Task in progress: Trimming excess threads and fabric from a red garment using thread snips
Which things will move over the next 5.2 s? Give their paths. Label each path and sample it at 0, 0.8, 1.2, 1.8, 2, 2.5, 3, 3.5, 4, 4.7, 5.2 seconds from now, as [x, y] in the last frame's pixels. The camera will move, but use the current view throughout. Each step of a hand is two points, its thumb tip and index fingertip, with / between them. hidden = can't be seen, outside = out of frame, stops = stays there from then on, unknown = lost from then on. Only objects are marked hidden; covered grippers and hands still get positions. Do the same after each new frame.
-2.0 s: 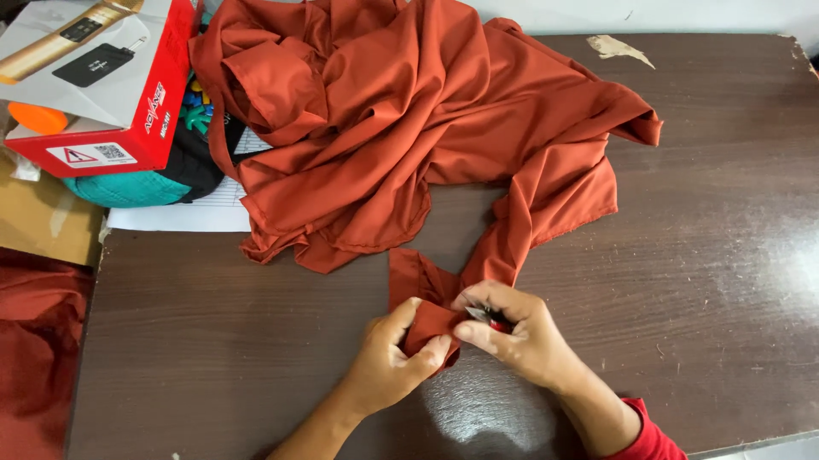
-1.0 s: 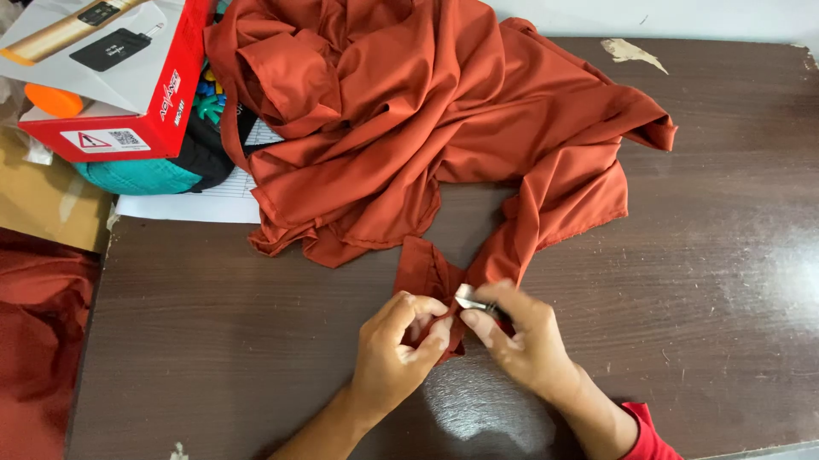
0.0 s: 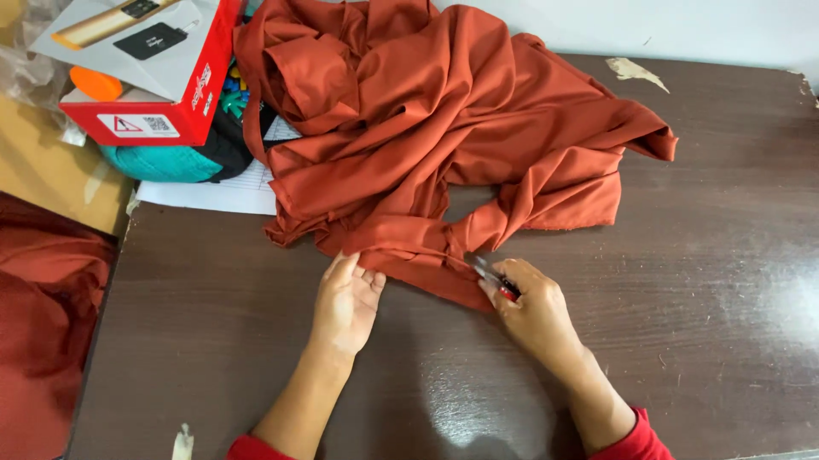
red and black thread snips: [496, 280] [514, 285] [507, 288] [505, 308] [504, 316] [497, 322] [459, 339] [474, 304] stops
left hand: [358, 248]/[359, 241] [413, 277]/[435, 281] [360, 249]/[392, 239] [367, 258]/[385, 309] [434, 293]/[393, 322] [431, 293]/[432, 286] [403, 269]/[408, 261] [409, 270]/[409, 278] [411, 273]/[416, 277] [413, 274]/[423, 278] [407, 267]/[409, 259]
right hand: [484, 287]/[488, 272] [497, 275]/[502, 267] [481, 287]/[482, 284] [463, 305]/[473, 278] [459, 311]/[466, 284] [473, 301]/[470, 307] [444, 364]/[432, 331] [456, 314]/[464, 290] [461, 311]/[465, 291] [460, 307]/[469, 290] [470, 310]/[454, 292]

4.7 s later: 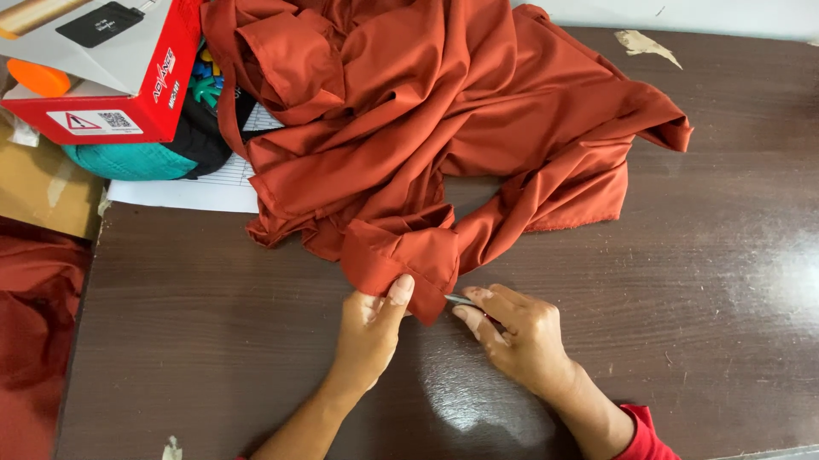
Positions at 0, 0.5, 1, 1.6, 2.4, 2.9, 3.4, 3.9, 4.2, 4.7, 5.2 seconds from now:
red and black thread snips: [473, 307] [476, 310] [447, 430] [497, 326] [471, 379] [494, 348] [469, 316] [475, 308] [476, 309] [457, 435] [515, 281]
left hand: [406, 279]/[417, 282] [399, 272]/[401, 262] [392, 263]/[389, 250] [429, 291]/[449, 308] [413, 278]/[390, 315] [447, 310]/[402, 346] [412, 283]/[427, 275] [422, 292]/[438, 284] [437, 301]/[437, 318] [411, 283]/[421, 273] [387, 268]/[398, 255]
right hand: [457, 312]/[466, 294] [468, 312]/[451, 294] [442, 408]/[409, 389] [459, 310]/[458, 300] [441, 389]/[445, 390] [471, 327]/[465, 333] [459, 330]/[462, 311] [465, 315]/[476, 294] [468, 314]/[476, 298] [439, 444]/[450, 437] [475, 289]/[488, 293]

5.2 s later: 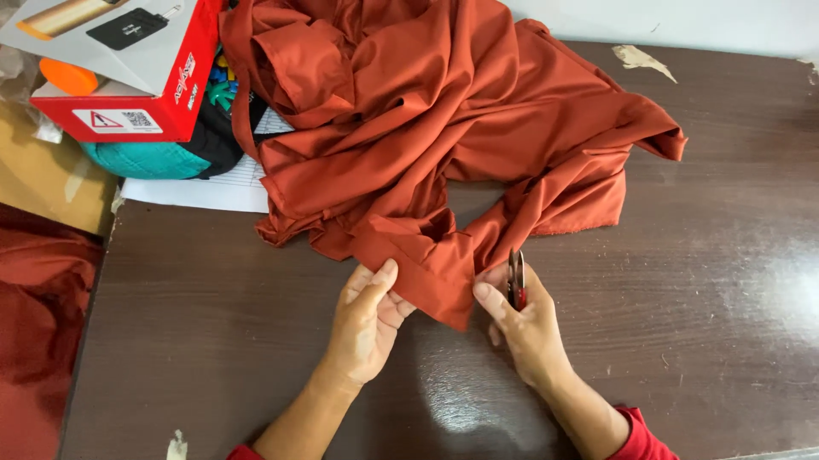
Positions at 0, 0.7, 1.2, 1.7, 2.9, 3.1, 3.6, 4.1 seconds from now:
rust-red garment: [442, 135] [442, 136] [444, 135] [438, 136] [439, 135] [439, 136] [429, 142] [422, 142]
red and black thread snips: [516, 281] [492, 321] [509, 306] [489, 322] [495, 320] [483, 326] [495, 328] [488, 355]
left hand: [392, 266]/[403, 254] [447, 307]/[445, 304] [451, 314]/[424, 331] [426, 286]/[405, 306] [444, 303]/[438, 315] [452, 313]/[439, 333] [455, 316]/[419, 340] [442, 301]/[400, 331]
right hand: [477, 288]/[489, 292] [459, 314]/[464, 316] [476, 317]/[484, 328] [470, 346]/[465, 313] [461, 343]/[471, 309] [467, 325]/[469, 302] [477, 322]/[473, 326] [458, 358]/[462, 362]

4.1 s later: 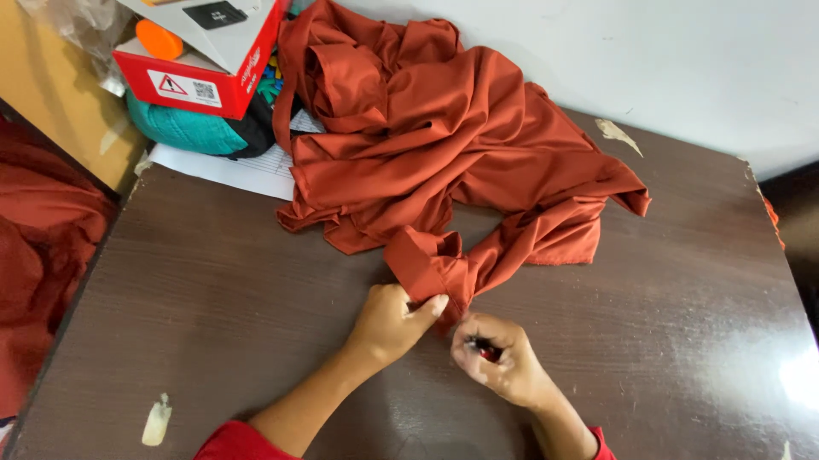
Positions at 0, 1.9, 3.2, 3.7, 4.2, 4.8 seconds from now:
rust-red garment: [448, 158] [456, 161] [459, 157] [462, 156] [466, 155] [469, 154]
red and black thread snips: [484, 348] hidden [493, 297] [511, 297] [505, 315] [512, 316]
left hand: [443, 299]/[403, 321] [416, 270]/[412, 278] [407, 259]/[415, 245] [453, 317]/[455, 329] [459, 345]/[450, 343] [458, 309]/[435, 326]
right hand: [457, 348]/[459, 352] [420, 369]/[386, 378] [464, 300]/[475, 313] [488, 293]/[476, 288] [472, 309]/[473, 312] [484, 303]/[485, 318]

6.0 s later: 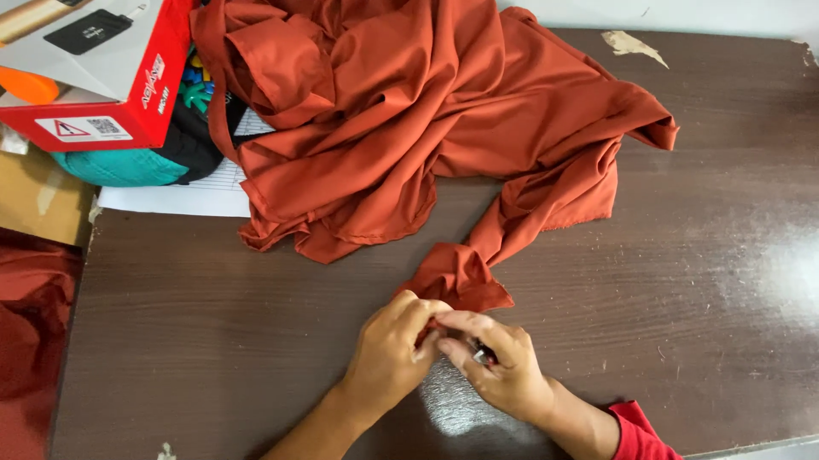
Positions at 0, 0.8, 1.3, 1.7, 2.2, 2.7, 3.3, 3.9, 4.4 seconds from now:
red and black thread snips: [484, 355] [466, 377] [466, 324] [465, 323] [462, 327] [497, 329] [479, 328] [514, 328] [511, 324]
left hand: [436, 324]/[443, 310] [428, 299]/[424, 294] [431, 306]/[433, 299] [433, 309]/[434, 302] [433, 310]/[434, 304] [405, 289]/[392, 324] [332, 263]/[310, 233] [446, 316]/[448, 305] [446, 317]/[447, 311]
right hand: [442, 345]/[444, 320] [437, 383]/[437, 373] [451, 335]/[459, 311] [453, 334]/[456, 315] [450, 338]/[453, 318] [461, 319]/[468, 300] [450, 332]/[463, 295] [476, 321]/[481, 301] [486, 316]/[481, 314]

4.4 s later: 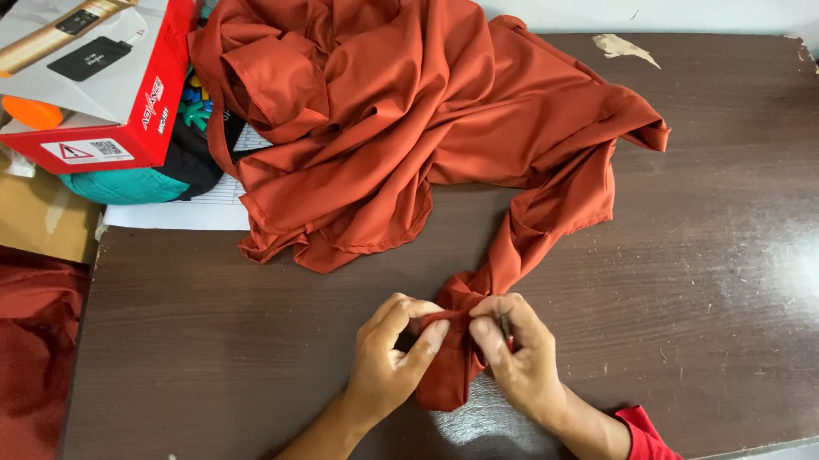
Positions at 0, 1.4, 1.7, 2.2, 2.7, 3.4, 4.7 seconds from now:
red and black thread snips: [507, 330] [468, 331] [463, 335] [471, 333] [474, 332] [474, 328] [494, 332]
left hand: [440, 324]/[442, 318] [424, 327]/[433, 342] [421, 326]/[430, 340] [421, 326]/[431, 314] [432, 318]/[446, 315] [426, 317]/[441, 308] [457, 340]/[454, 334]
right hand: [481, 322]/[477, 320] [453, 341]/[456, 326] [448, 348]/[456, 327] [455, 345]/[460, 326] [459, 345]/[459, 325] [460, 342]/[466, 322] [475, 336]/[481, 348]

